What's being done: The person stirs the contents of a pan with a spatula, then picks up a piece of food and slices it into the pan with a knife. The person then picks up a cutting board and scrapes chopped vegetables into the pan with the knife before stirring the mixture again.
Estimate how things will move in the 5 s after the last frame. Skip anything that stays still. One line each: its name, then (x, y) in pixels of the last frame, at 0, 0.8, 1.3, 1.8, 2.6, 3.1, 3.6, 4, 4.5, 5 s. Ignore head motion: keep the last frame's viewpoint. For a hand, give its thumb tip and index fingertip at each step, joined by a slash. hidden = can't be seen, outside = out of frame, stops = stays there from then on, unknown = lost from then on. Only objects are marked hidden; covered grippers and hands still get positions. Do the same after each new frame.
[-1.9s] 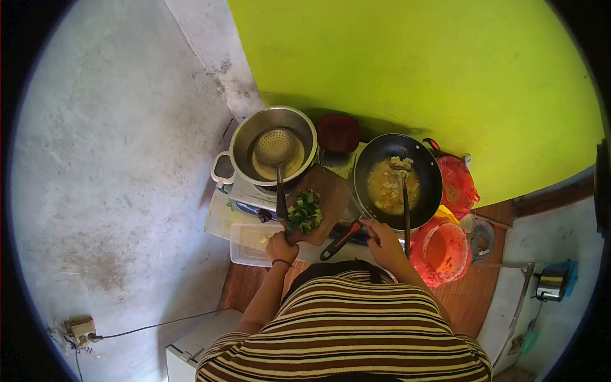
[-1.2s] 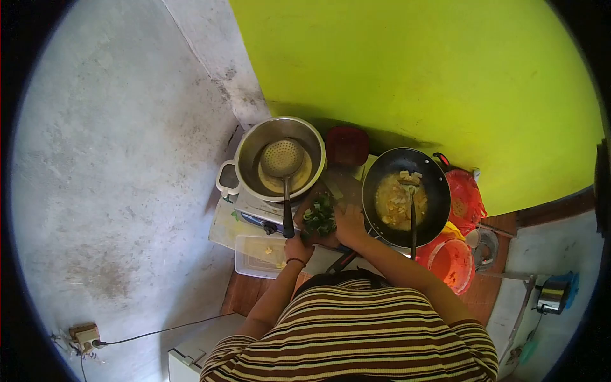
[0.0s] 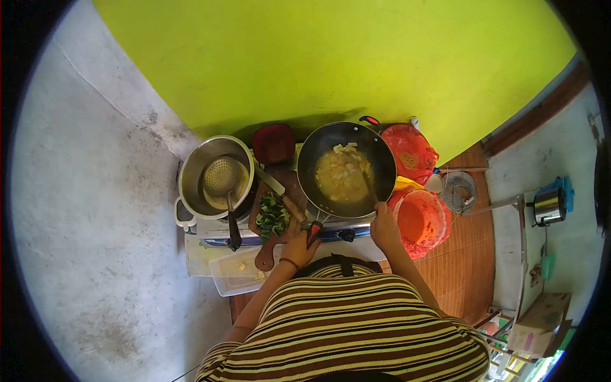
metal spatula with dark handle: (368, 183) (377, 183) (365, 196) (373, 183) (371, 188) (367, 191) (384, 182) (377, 189) (382, 168) (379, 166)
right hand: (376, 220)/(380, 208) (389, 211)/(390, 201) (386, 224)/(385, 213) (389, 217)/(387, 206) (386, 217)/(384, 208) (387, 221)/(383, 210) (395, 212)/(393, 199) (390, 212)/(385, 202) (396, 197)/(393, 187) (392, 194)/(389, 183)

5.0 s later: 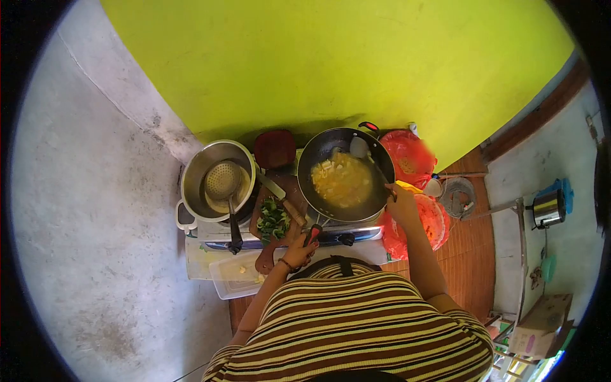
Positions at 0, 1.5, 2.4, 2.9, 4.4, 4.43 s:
metal spatula with dark handle: (378, 171) (370, 191) (375, 198) (364, 210) (381, 214) (381, 214)
right hand: (391, 197)/(388, 187) (389, 220)/(385, 208) (391, 224)/(388, 213) (384, 229)/(376, 217) (406, 240)/(400, 229) (406, 241)/(400, 230)

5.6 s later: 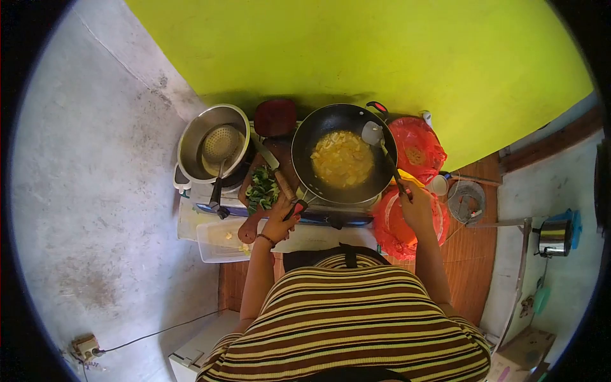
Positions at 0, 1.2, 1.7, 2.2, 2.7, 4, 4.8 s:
metal spatula with dark handle: (390, 162) (390, 169) (384, 163) (375, 183) (384, 164) (376, 171) (372, 175)
right hand: (404, 196)/(402, 183) (405, 197)/(403, 186) (401, 195)/(399, 183) (390, 196)/(384, 188) (398, 196)/(397, 184) (395, 201)/(392, 190) (393, 205)/(389, 196)

